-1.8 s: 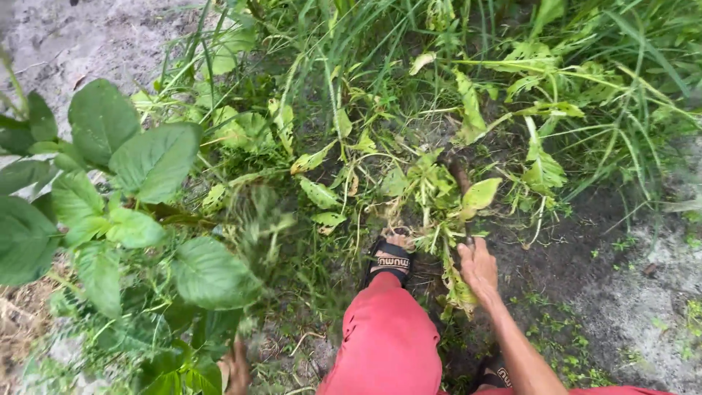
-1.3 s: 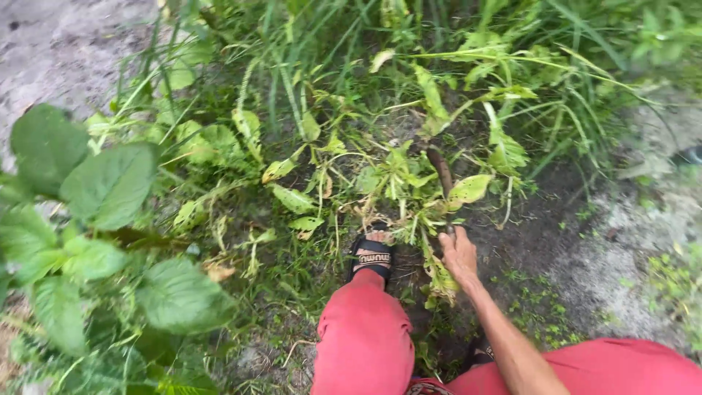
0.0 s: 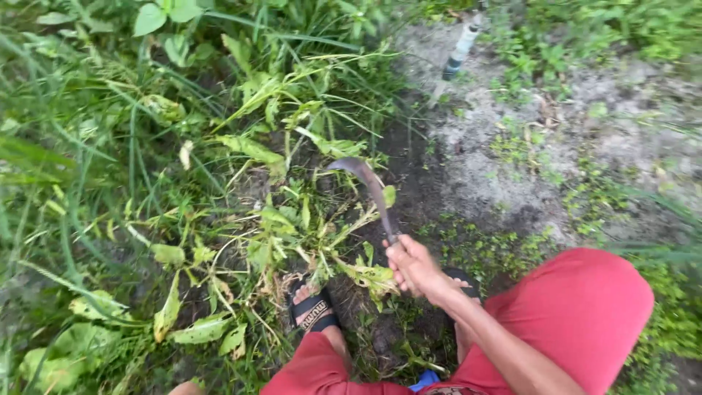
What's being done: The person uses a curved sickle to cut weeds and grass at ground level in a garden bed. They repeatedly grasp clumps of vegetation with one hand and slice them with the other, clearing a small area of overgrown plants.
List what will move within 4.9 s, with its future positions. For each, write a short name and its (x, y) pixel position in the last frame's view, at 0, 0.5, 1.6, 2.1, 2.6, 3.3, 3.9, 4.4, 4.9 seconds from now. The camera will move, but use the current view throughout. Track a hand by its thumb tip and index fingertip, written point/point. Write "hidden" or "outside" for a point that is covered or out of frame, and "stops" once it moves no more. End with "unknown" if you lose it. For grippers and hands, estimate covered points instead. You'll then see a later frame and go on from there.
curved sickle: (382, 208) (376, 200) (333, 129) (334, 136) (324, 126) (377, 180) (341, 204) (350, 152) (335, 154)
right hand: (390, 247)/(387, 243) (383, 245)/(375, 238) (326, 165)/(326, 165) (339, 178)/(341, 183) (334, 177)/(332, 161) (367, 213)/(360, 217) (353, 237)/(352, 242) (343, 196)/(338, 196) (327, 185)/(316, 189)

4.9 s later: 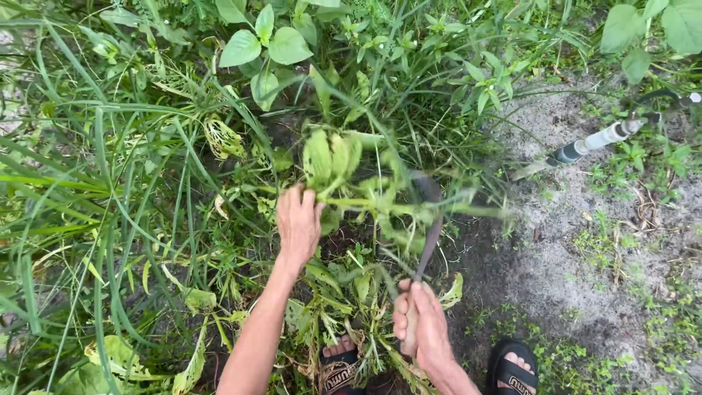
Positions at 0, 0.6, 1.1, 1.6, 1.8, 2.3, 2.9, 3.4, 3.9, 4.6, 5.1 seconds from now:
curved sickle: (429, 247) (361, 235) (290, 236) (265, 371) (309, 371) (379, 345) (246, 367) (439, 281) (425, 226) (262, 227) (233, 258)
handful of grass and weeds: (373, 208) (343, 268) (167, 380) outside outside (198, 383) outside outside (104, 267) (162, 169) (186, 202)
left hand: (324, 197)/(314, 197) (364, 268)/(350, 230) (178, 332)/(163, 295) outside outside/(216, 394) (199, 349)/(243, 348) (110, 362)/(160, 356) outside (123, 243)/(164, 238) (243, 183)/(189, 152) (215, 188)/(199, 202)
right hand: (415, 287)/(399, 286) (367, 310)/(356, 303) (308, 306)/(294, 283) outside/(288, 373) outside/(333, 382) outside/(422, 387) outside/(259, 349) (503, 298)/(487, 285) (450, 258)/(430, 228) (276, 261)/(267, 233) (254, 284)/(243, 257)

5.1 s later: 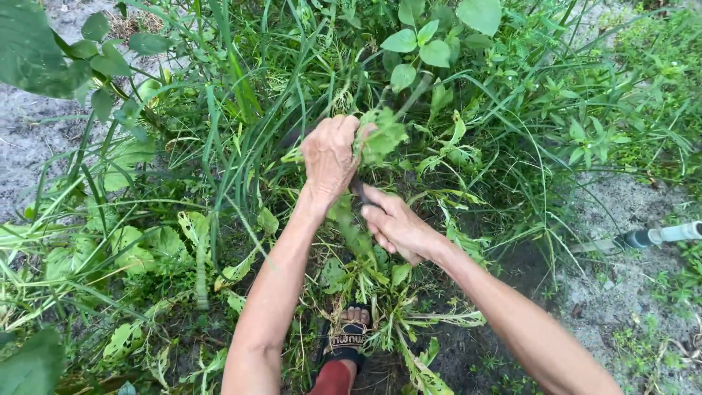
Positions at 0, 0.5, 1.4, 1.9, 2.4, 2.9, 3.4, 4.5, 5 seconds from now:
curved sickle: (358, 187) (393, 226) (449, 213) (391, 180) (375, 191) (355, 196) (370, 236) (378, 235) (362, 211)
handful of grass and weeds: (349, 132) (337, 152) (319, 133) (359, 132) (349, 142) (342, 154) (355, 192) (349, 178) (359, 166)
left hand: (374, 130)/(355, 137) (341, 147)/(331, 168) (344, 133)/(325, 137) (387, 152)/(356, 112) (357, 148)/(352, 146) (337, 152)/(332, 155) (346, 192)/(347, 195) (341, 186)/(337, 183) (356, 170)/(354, 171)
right hand: (367, 210)/(360, 192) (414, 269)/(402, 238) (442, 227)/(434, 220) (380, 209)/(381, 190) (375, 214)/(374, 187) (372, 220)/(362, 194) (394, 275)/(388, 252) (400, 268)/(399, 293) (375, 233)/(367, 231)

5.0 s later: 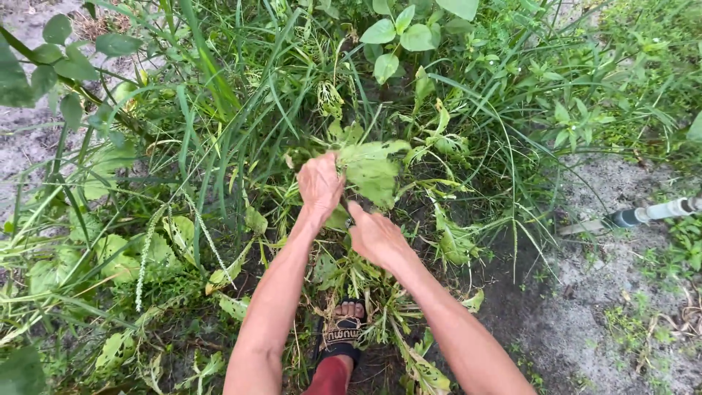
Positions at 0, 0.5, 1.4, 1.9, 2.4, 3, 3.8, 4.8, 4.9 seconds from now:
curved sickle: (347, 204) (434, 270) (359, 195) (359, 236) (426, 225) (355, 185) (338, 267) (363, 172) (357, 177)
handful of grass and weeds: (342, 159) (319, 127) (341, 127) (330, 146) (303, 124) (338, 129) (325, 131) (325, 155) (326, 147)
left hand: (339, 163)/(337, 164) (321, 129)/(328, 140) (352, 138)/(337, 125) (322, 151)/(326, 158) (302, 130)/(285, 124) (350, 142)/(329, 126) (327, 140)/(318, 135) (338, 164)/(323, 150) (342, 153)/(322, 137)
right hand: (360, 226)/(353, 224) (437, 319)/(440, 288) (364, 232)/(366, 205) (379, 274)/(364, 240) (418, 252)/(410, 235) (354, 216)/(358, 188) (365, 298)/(354, 273) (357, 204)/(358, 187) (354, 210)/(355, 191)

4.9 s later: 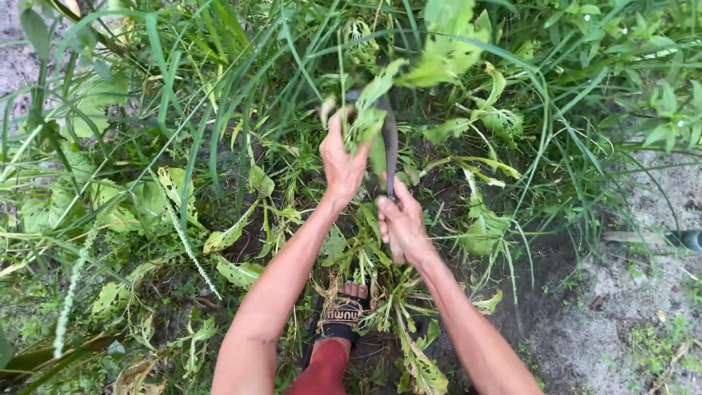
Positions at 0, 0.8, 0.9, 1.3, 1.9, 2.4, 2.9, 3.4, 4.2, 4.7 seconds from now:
curved sickle: (391, 159) (391, 175) (385, 189) (344, 194) (383, 220) (426, 267) (457, 229) (405, 221) (402, 229) (409, 268)
handful of grass and weeds: (358, 121) (366, 120) (363, 134) (329, 186) (340, 184) (290, 187) (320, 204) (360, 160) (332, 175) (376, 252)
left hand: (376, 130)/(355, 107) (385, 129)/(366, 104) (379, 137)/(366, 119) (341, 192)/(332, 183) (344, 190)/(341, 189) (292, 201)/(279, 179) (323, 207)/(322, 197) (380, 176)/(366, 169) (331, 205)/(331, 186) (388, 282)/(365, 228)
right hand: (382, 199)/(385, 174) (377, 213)/(383, 187) (376, 223)/(382, 197) (360, 228)/(360, 206) (401, 268)/(398, 235) (431, 325)/(436, 290) (438, 270)/(448, 245) (401, 260)/(408, 232) (413, 261)/(416, 256) (403, 309)/(408, 279)

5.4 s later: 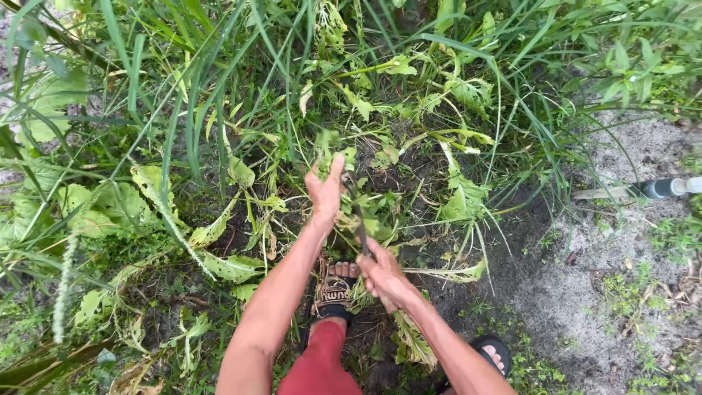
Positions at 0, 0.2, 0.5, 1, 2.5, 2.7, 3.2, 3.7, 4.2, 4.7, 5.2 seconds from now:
curved sickle: (360, 223) (374, 253) (338, 242) (404, 264) (375, 213) (373, 206) (359, 203) (480, 243) (407, 250) (425, 239) (406, 233)
handful of grass and weeds: (329, 156) (298, 151) (284, 161) (265, 139) (351, 188) (348, 176) (347, 145) (292, 116) (395, 220) (387, 199) (395, 198)
left hand: (339, 156)/(331, 157) (315, 153)/(312, 168) (296, 160)/(288, 174) (272, 126)/(271, 146) (362, 212)/(354, 176) (356, 205)/(341, 157) (338, 161)/(338, 147) (315, 116)/(293, 105) (410, 226)/(414, 197) (398, 214)/(386, 202) (398, 212)/(390, 207)
right hand: (360, 261)/(362, 242) (370, 290)/(370, 263) (339, 269)/(337, 252) (406, 310)/(404, 278) (393, 240)/(385, 213) (384, 235)/(380, 208) (366, 234)/(369, 215) (464, 301)/(471, 266) (403, 277)/(408, 252) (413, 270)/(418, 247) (401, 263)/(403, 242)

